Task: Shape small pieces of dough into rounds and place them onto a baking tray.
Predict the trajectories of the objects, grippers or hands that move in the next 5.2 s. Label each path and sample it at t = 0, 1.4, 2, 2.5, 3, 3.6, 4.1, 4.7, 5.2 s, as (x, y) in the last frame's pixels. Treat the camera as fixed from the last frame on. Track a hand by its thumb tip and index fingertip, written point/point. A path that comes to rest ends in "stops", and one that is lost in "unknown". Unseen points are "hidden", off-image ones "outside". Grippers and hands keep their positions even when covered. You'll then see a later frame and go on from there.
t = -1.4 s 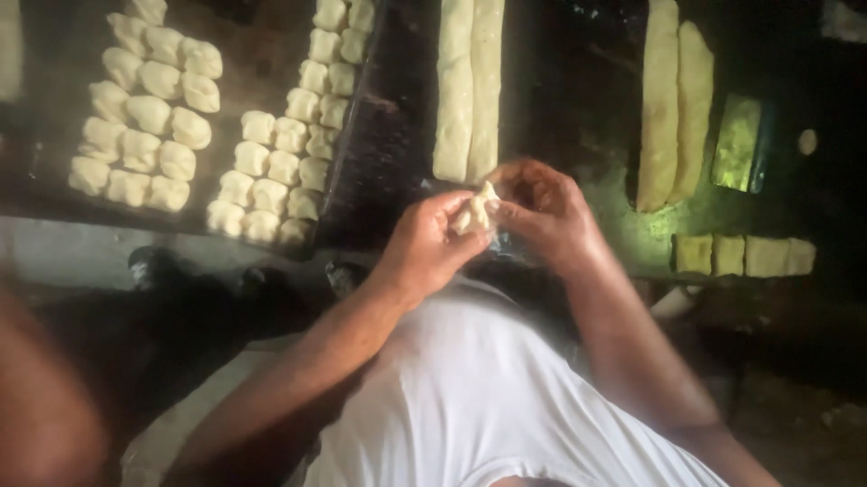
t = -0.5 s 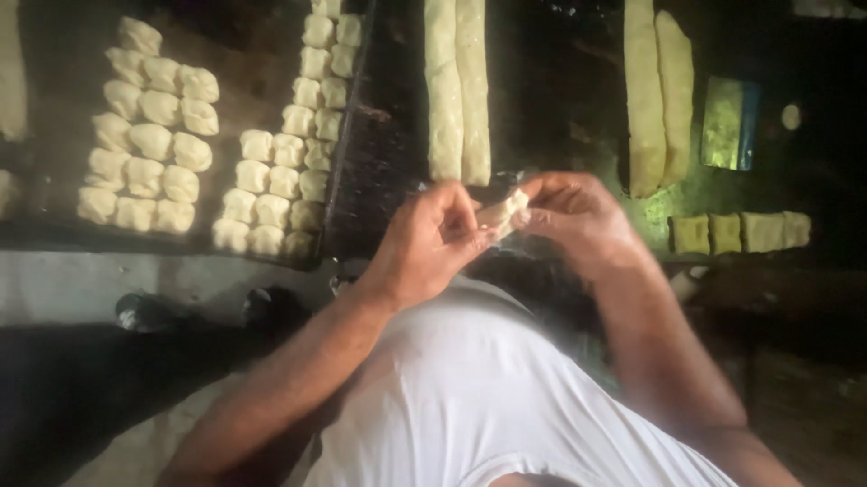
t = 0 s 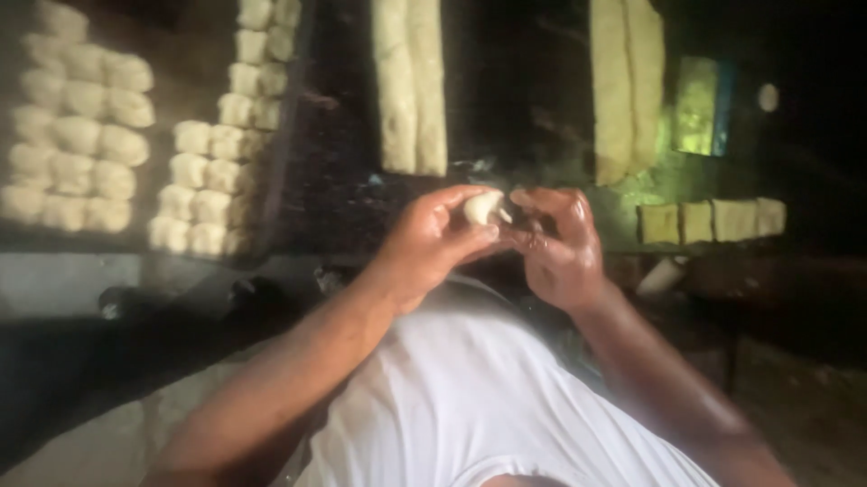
small dough piece: (485, 207) (426, 206) (224, 229) (124, 141) (164, 134) (207, 125) stops
small dough piece: (658, 225) (658, 225) (658, 225) (658, 225) (658, 225) (662, 250) (495, 224) (499, 231) (451, 231)
left hand: (492, 232)/(499, 196) (443, 221)/(445, 201) (261, 242)/(210, 195) (151, 168)/(143, 146) (203, 122)/(219, 110) (404, 187)/(410, 167) (487, 234)/(489, 214) (484, 243)/(496, 220) (442, 220)/(460, 208)
right hand: (507, 233)/(509, 231) (463, 233)/(457, 220) (261, 207)/(259, 203) (256, 102)/(223, 79) (549, 196)/(539, 184) (661, 265)/(675, 253) (656, 195)/(672, 176) (525, 233)/(521, 221) (449, 267)/(463, 227)

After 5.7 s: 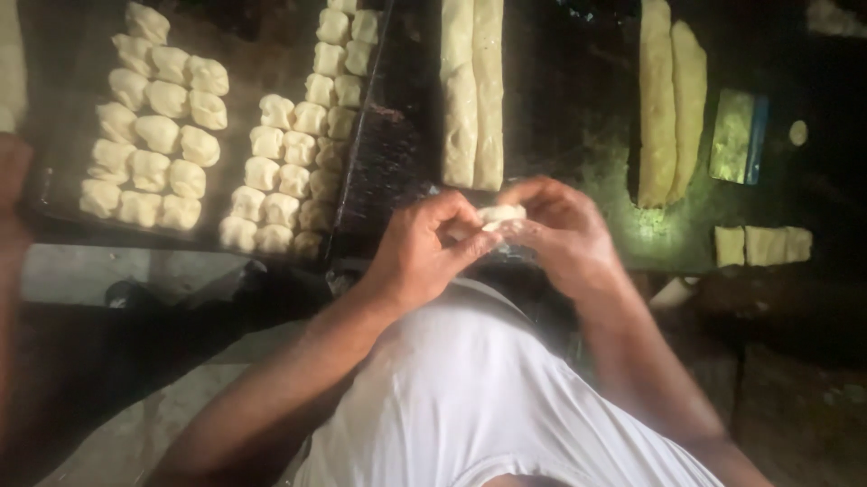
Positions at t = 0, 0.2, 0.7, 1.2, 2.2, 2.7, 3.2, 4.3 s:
small dough piece: (501, 216) (507, 238) (484, 228) (442, 220) (251, 98) stops
small dough piece: (730, 245) (730, 245) (730, 245) (730, 245) (730, 245) (730, 245) (723, 279) (505, 251)
left hand: (495, 238)/(481, 229) (485, 244)/(465, 249) (467, 241)/(449, 230) (445, 235)/(455, 212) (211, 175)/(199, 153) (271, 94)/(287, 80) unknown
right hand: (508, 224)/(506, 203) (541, 231)/(555, 229) (509, 229)/(502, 207) (463, 254)/(469, 241) (292, 37)/(290, 34) (492, 231)/(482, 214) (732, 283)/(744, 271) (528, 246)/(519, 224)

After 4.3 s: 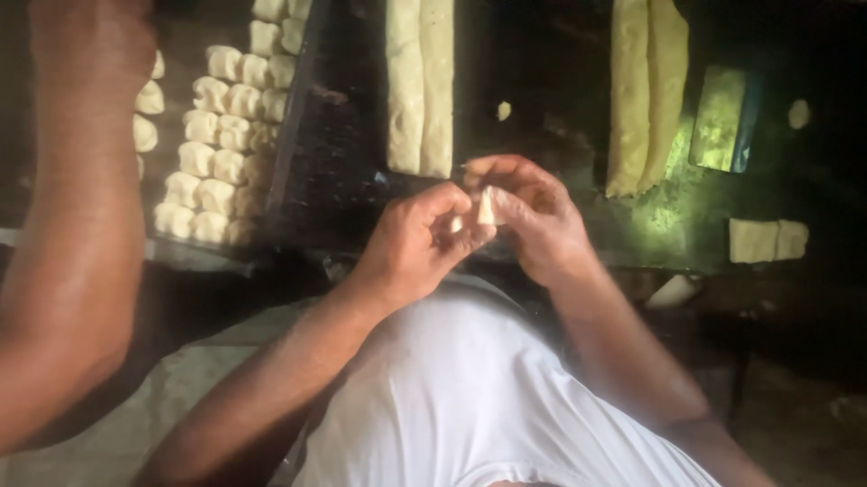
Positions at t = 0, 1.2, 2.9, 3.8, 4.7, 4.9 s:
small dough piece: (480, 210) (270, 74) (227, 31) stops
small dough piece: (753, 241) (753, 241) (731, 259) (397, 220) (333, 208) (353, 200)
left hand: (482, 220)/(468, 214) (252, 185)/(198, 110) (338, 105)/(338, 62) (394, 222)/(387, 204) (330, 226)/(313, 223) (354, 216)/(348, 192)
right hand: (498, 200)/(490, 179) (275, 76)/(279, 65) (732, 272)/(753, 250) (408, 207)/(405, 190) (363, 204)/(357, 170) (370, 198)/(362, 191)

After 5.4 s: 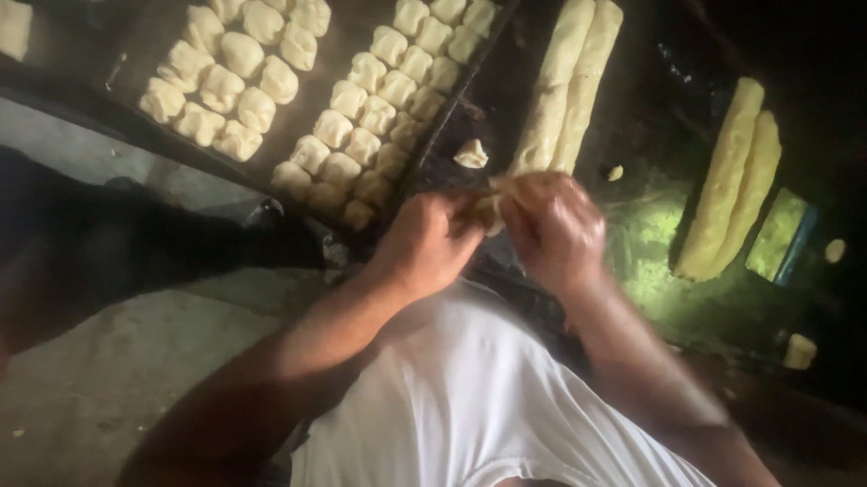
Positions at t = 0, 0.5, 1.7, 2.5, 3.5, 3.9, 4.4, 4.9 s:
small dough piece: (493, 206) outside hidden (416, 11) stops
small dough piece: (799, 352) (799, 352) (830, 388) (512, 231) (492, 252) (500, 246) (422, 179) (462, 149)
crumpled dough scrap: (470, 154) (470, 154) (470, 154) (470, 154) (470, 154) (470, 154) (483, 164) (498, 175)
left hand: (485, 211)/(489, 197) (407, 136)/(383, 71) (437, 47)/(433, 41) (531, 250)/(532, 226) (478, 245)/(482, 234) (482, 274)/(477, 207) (438, 202)/(435, 180) (465, 161)/(449, 138)
right hand: (507, 206)/(503, 189) (478, 3)/outside (836, 392)/(846, 374) (624, 201)/(629, 192) (504, 267)/(508, 251) (484, 254)/(497, 234) (472, 218)/(466, 202) (459, 205)/(455, 192)

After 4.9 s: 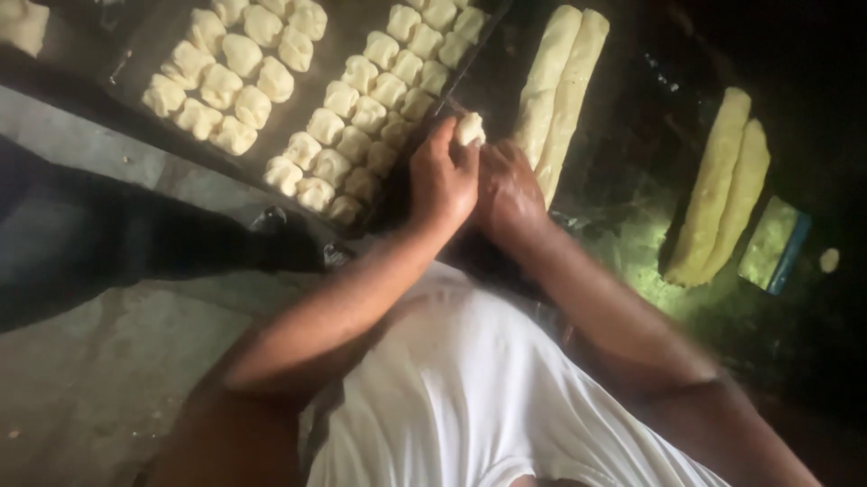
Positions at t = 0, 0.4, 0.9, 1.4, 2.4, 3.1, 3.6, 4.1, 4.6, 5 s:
small dough piece: (469, 130) (488, 155) (458, 164) (450, 36) outside stops
long dough strip: (570, 103) (570, 103) (570, 103) (570, 103) (570, 103) (644, 308) (719, 317) (713, 318) (713, 312) (736, 323)
crumpled dough scrap: (493, 163) (517, 163) (499, 170) (481, 178) stops
left hand: (473, 139)/(457, 117) (497, 169)/(498, 166) (449, 178)/(452, 144) (363, 151)/(329, 88) (358, 187)/(360, 157) (572, 200)/(599, 199) (688, 298)/(689, 292) (684, 288)/(689, 284) (664, 286)/(664, 281) (661, 286)/(652, 277)
right hand: (467, 181)/(464, 168) (530, 200)/(531, 189) (487, 207)/(477, 193) (446, 33)/(445, 30) outside (787, 358)/(782, 331) (855, 369)/outside (759, 349)/(777, 327) (720, 329)/(727, 310) (682, 328)/(704, 304)

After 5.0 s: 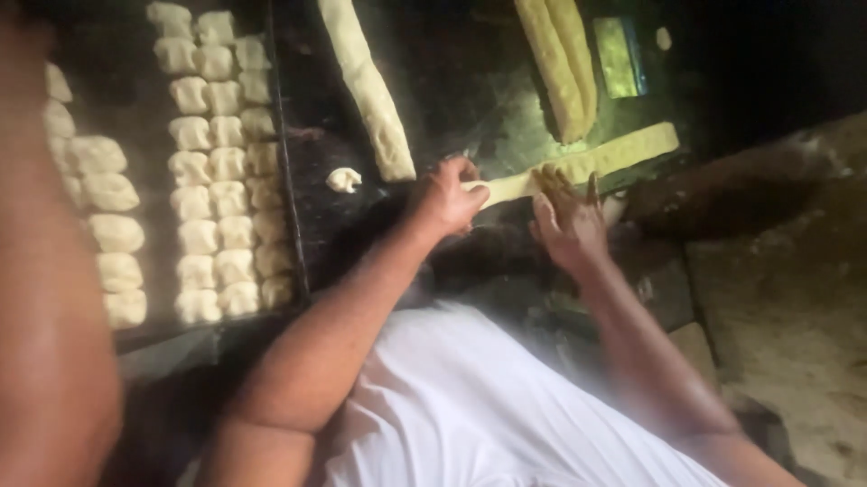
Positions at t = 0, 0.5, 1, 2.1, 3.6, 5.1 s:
long dough strip: (569, 169) (533, 172) (514, 177) (512, 195) hidden hidden
metal dough scraper with blue handle: (620, 57) (620, 57) (620, 57) (657, 81) (675, 157) (356, 158)
small dough piece: hidden hidden hidden hidden (415, 229) (394, 254)
left hand: (480, 189)/(474, 184) (451, 192)/(439, 181) (391, 215)/(385, 203) (369, 242)/(358, 224) (394, 220)/(393, 204) (397, 262)/(405, 243)
right hand: (527, 207)/(532, 174) (477, 218)/(473, 184) (413, 262)/(412, 213) (666, 89)/(695, 62) (655, 145)/(664, 136) (409, 259)/(397, 236)

